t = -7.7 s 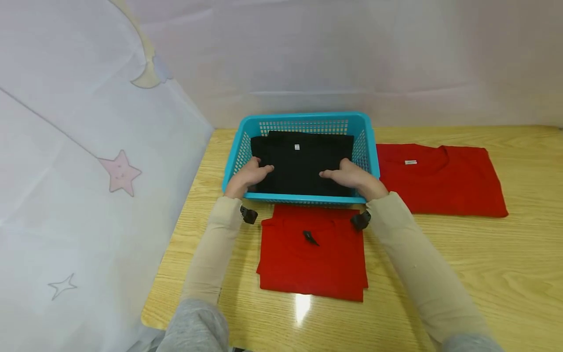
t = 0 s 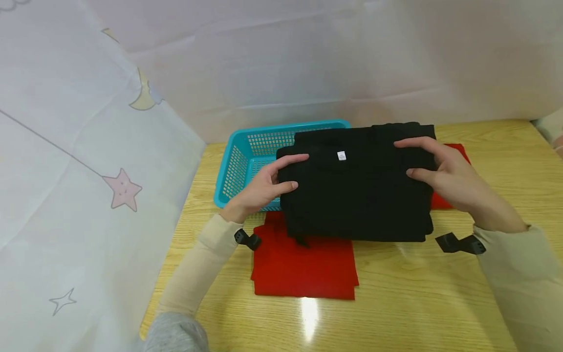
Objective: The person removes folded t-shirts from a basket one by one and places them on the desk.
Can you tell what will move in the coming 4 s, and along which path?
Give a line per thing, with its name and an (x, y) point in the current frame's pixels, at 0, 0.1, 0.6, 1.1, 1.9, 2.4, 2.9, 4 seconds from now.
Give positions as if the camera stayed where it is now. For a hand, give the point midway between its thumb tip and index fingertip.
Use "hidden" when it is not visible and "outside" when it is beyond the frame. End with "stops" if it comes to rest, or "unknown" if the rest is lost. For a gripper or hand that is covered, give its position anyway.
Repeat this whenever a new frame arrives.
folded black t-shirt: (356, 185) (360, 186) (383, 193) (403, 205) (430, 233) (439, 251) (445, 267) (453, 286)
left hand: (308, 170) (311, 171) (330, 183) (346, 197) (375, 219) (384, 232) (391, 247) (393, 265)
right hand: (409, 157) (414, 158) (436, 164) (455, 173) (475, 201) (481, 219) (485, 236) (487, 252)

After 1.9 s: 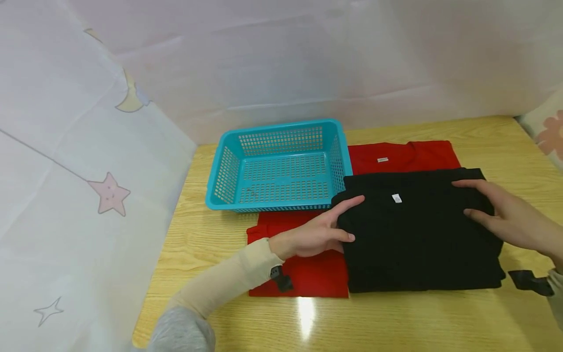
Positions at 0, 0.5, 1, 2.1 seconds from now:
folded black t-shirt: (421, 231) (430, 248) (436, 264) (444, 282)
left hand: (366, 218) (375, 231) (382, 245) (385, 263)
right hand: (465, 198) (471, 215) (475, 232) (478, 248)

